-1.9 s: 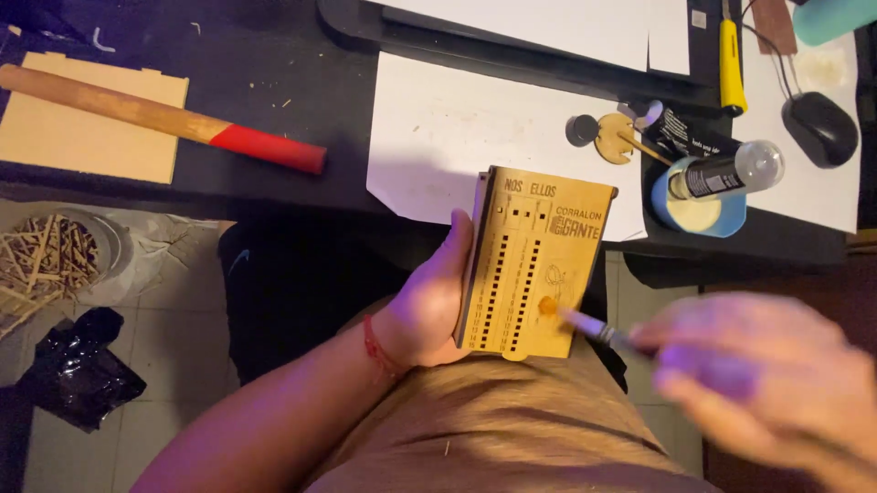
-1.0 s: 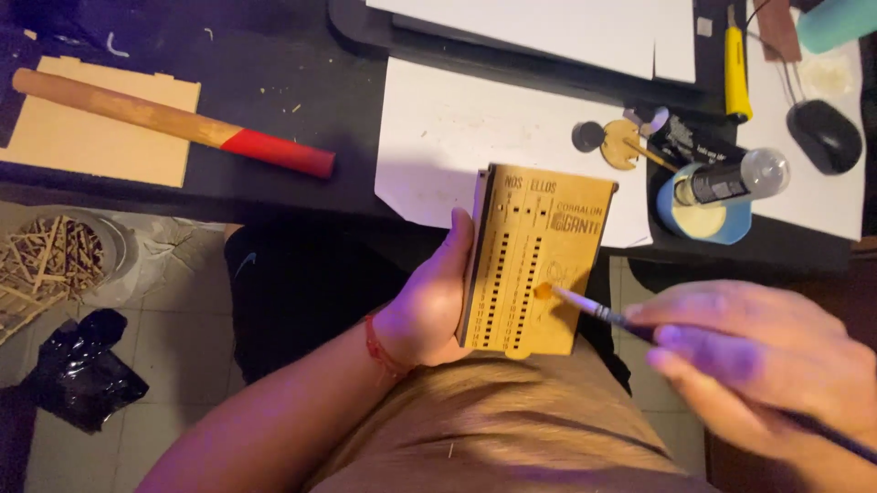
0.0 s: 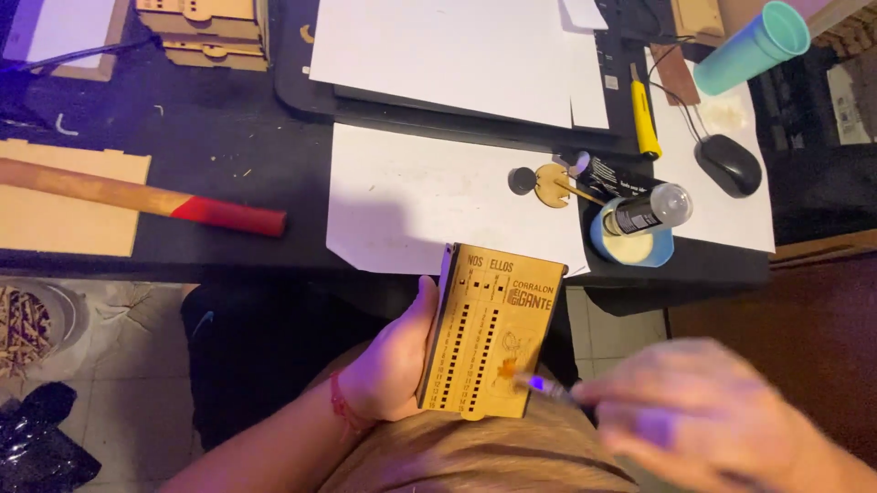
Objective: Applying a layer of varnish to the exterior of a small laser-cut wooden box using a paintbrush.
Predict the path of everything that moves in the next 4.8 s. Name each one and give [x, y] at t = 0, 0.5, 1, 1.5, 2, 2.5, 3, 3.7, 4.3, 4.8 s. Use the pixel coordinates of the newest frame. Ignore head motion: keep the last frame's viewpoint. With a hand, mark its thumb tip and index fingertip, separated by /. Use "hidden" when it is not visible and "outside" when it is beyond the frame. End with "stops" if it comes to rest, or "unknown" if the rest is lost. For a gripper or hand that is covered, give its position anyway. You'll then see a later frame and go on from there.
small engraved wooden box: [491, 331] [490, 335] [501, 346] [492, 338] [490, 335] [483, 319] [593, 264] [510, 295] stops
black-handled paintbrush: [637, 426] [658, 408] [610, 374] [683, 355] [712, 343] [657, 359] [707, 328] [686, 370] outside [771, 278]
left hand: [426, 279]/[538, 306] [428, 282]/[530, 308] [445, 298]/[531, 325] [431, 291]/[520, 308] [425, 287]/[520, 303] [412, 270]/[490, 280] [509, 248]/[523, 211] [520, 381]/[492, 243] [520, 379]/[518, 256] [527, 381]/[509, 262]
right hand: [618, 419]/[619, 395] [629, 431]/[635, 399] [572, 373]/[594, 356] [612, 332]/[620, 331] [645, 338]/[642, 329] [645, 356]/[618, 353] [667, 315]/[626, 315] [685, 355]/[626, 343] outside/[856, 324] [726, 259]/[724, 259]

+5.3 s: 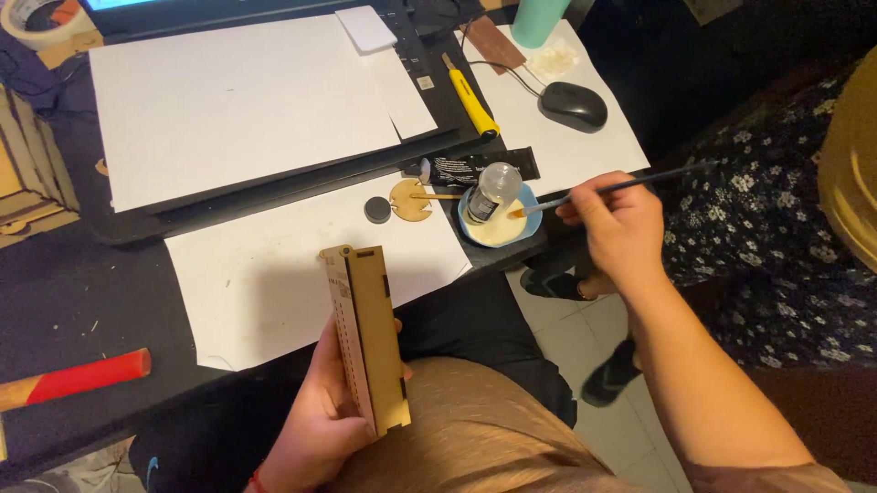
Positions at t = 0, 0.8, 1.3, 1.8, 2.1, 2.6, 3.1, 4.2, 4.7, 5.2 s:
small engraved wooden box: [367, 340] [376, 322] [359, 335] [362, 352] [360, 362] [373, 363] [375, 367] [379, 388] [385, 397] [377, 381]
black-handled paintbrush: [611, 189] [660, 231] [529, 345] [520, 344] [526, 378] [545, 373] [549, 389] [571, 394] [560, 417] [556, 461]
left hand: [394, 420]/[372, 303] [384, 417]/[371, 292] [363, 434]/[365, 304] [359, 459]/[363, 304] [352, 475]/[367, 305] [364, 472]/[378, 308] [363, 478]/[384, 316] outside/[392, 326] outside/[394, 328] outside/[391, 326]
right hand: [569, 193]/[570, 199] [637, 211]/[627, 227] [467, 335]/[471, 316] [472, 330]/[478, 314] [473, 422]/[471, 394] [451, 422]/[454, 398] [489, 438]/[485, 418] [538, 423]/[534, 394] [540, 432]/[524, 388] [539, 486]/[525, 463]

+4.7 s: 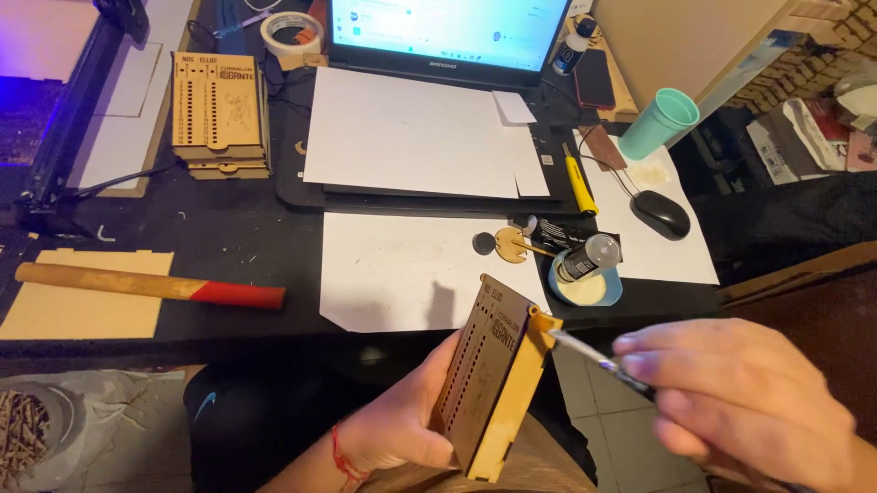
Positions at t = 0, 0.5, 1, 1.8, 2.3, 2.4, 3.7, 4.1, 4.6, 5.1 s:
small engraved wooden box: [496, 378] [488, 366] [490, 353] [488, 340] [487, 341] [488, 337] [471, 304] [470, 302] [480, 320] [486, 344]
black-handled paintbrush: [678, 408] [653, 457] [648, 461] [625, 446] [618, 434] [597, 461] [566, 445] [587, 436] [622, 423] [653, 342]
left hand: [477, 464]/[505, 331] [466, 449]/[500, 329] [462, 438]/[500, 318] [464, 422]/[491, 315] [462, 418]/[491, 317] [460, 413]/[490, 313] [469, 386]/[481, 297] [469, 386]/[480, 300] [466, 404]/[479, 304] [464, 427]/[494, 309]
right hand: [654, 420]/[653, 379] [634, 474]/[622, 455] [614, 480]/[617, 465] [585, 475]/[586, 453] [596, 430]/[596, 409] outside/[546, 463] [568, 491]/[570, 452] [586, 482]/[580, 445] [614, 436]/[606, 416] [650, 355]/[638, 361]

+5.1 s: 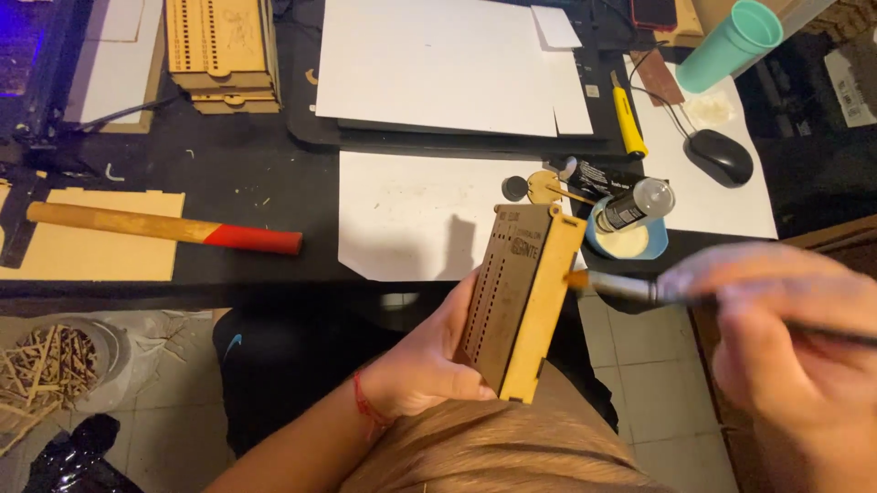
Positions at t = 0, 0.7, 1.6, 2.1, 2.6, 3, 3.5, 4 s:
small engraved wooden box: [521, 303] [522, 303] [529, 321] [529, 327] [532, 329] [541, 337] [532, 332] [533, 333]
black-handled paintbrush: [726, 308] [702, 359] [718, 417] [696, 431] [783, 338] [793, 321] [767, 408] [772, 392]
left hand: [495, 392]/[530, 264] [498, 393]/[517, 260] [498, 412]/[537, 285] [497, 414]/[535, 287] [497, 419]/[540, 291] [512, 430]/[550, 293] [499, 421]/[541, 291] [497, 421]/[539, 288]
right hand: [722, 323]/[703, 329] [682, 379]/[659, 363] [727, 372]/[690, 343] [668, 442]/[675, 425] [728, 366]/[736, 362] [744, 354]/[755, 344] [760, 388]/[748, 376] [723, 412]/[729, 397]

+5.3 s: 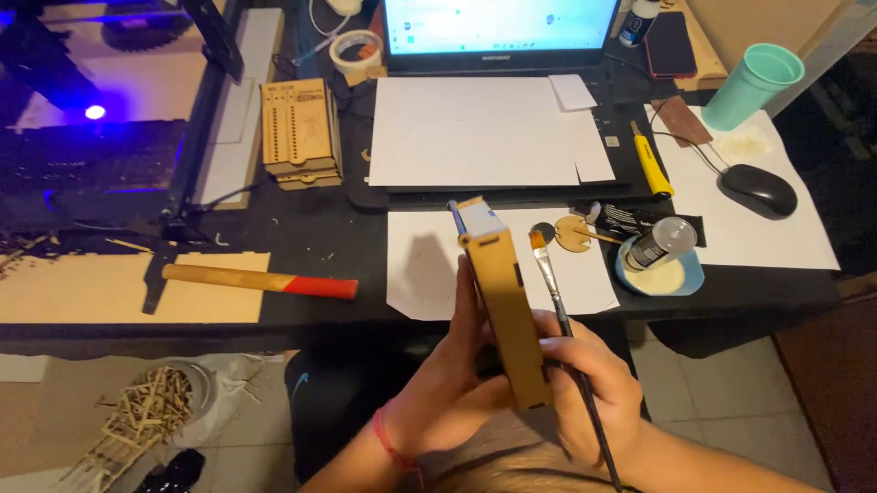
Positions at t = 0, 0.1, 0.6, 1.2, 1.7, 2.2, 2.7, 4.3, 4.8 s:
small engraved wooden box: [503, 304] [506, 292] [484, 270] [493, 304] [539, 330] [565, 325] [545, 323] [501, 359] [447, 388]
black-handled paintbrush: [571, 349] [571, 348] [536, 370] [597, 318] [645, 342] [642, 308] [604, 295] [790, 353] [797, 258]
left hand: [531, 383]/[471, 254] [523, 368]/[481, 256] [483, 357]/[481, 296] [457, 324]/[436, 301] [485, 340]/[463, 299] [479, 411]/[482, 278] [533, 406]/[507, 262] [507, 390]/[498, 317] [433, 364]/[446, 343]
right hand: [558, 367]/[545, 340] [553, 366]/[538, 344] [521, 400]/[510, 375] [571, 348]/[570, 254] [647, 351]/[573, 258] [673, 363]/[601, 242] [607, 394]/[572, 248] [849, 388]/[772, 336] [750, 260]/[759, 251]

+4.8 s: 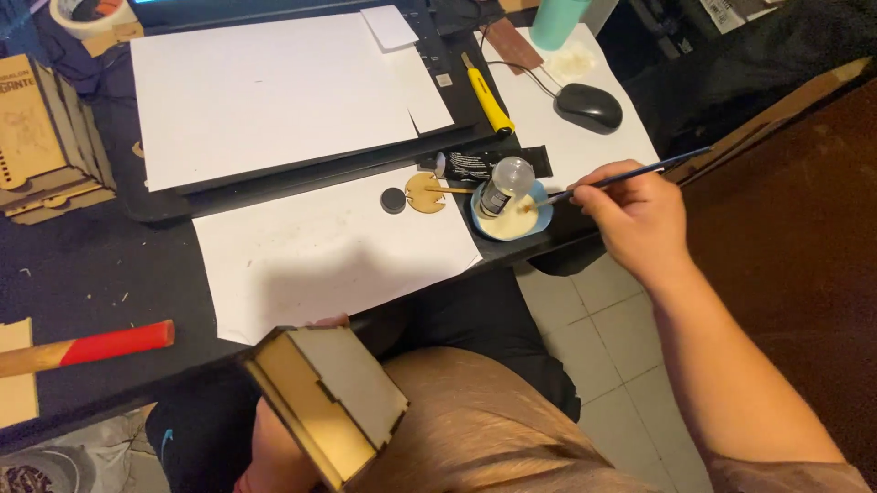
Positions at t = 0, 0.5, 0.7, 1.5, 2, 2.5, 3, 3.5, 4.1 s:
small engraved wooden box: [326, 401] [372, 398] [400, 387] [414, 373] [394, 421] [417, 412] [418, 427] [393, 454] outside
black-handled paintbrush: [617, 178] [663, 175] [655, 205] [501, 434] outside [512, 438] [595, 410] outside outside
left hand: [305, 379]/[311, 355] [371, 379]/[351, 323] [370, 366]/[348, 315] [351, 387]/[337, 331] [332, 372]/[319, 361] [341, 388]/[341, 353] [351, 380]/[344, 359] [377, 393]/[357, 348] outside/[344, 448]
right hand: [580, 189]/[586, 179] [638, 170]/[645, 178] [662, 192]/[659, 199] [485, 466]/[480, 427] outside/[489, 488] [527, 468]/[546, 447] [624, 466]/[569, 438] outside/[355, 381] outside/[328, 431]

